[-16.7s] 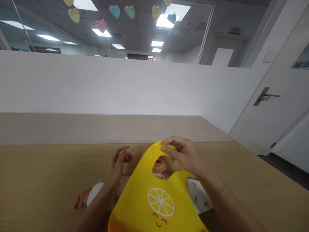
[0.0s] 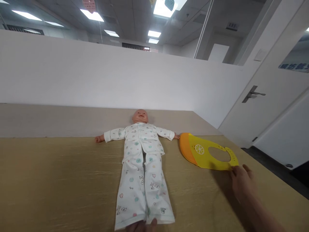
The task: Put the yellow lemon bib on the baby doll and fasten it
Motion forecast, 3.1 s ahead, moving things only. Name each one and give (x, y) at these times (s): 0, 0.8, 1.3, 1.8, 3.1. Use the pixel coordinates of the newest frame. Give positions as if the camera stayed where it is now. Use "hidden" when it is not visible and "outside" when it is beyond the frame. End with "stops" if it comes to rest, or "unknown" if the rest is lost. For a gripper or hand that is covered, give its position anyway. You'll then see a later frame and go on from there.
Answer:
yellow lemon bib with orange pocket: (204, 151) (203, 152) (198, 142) (206, 184) (141, 136)

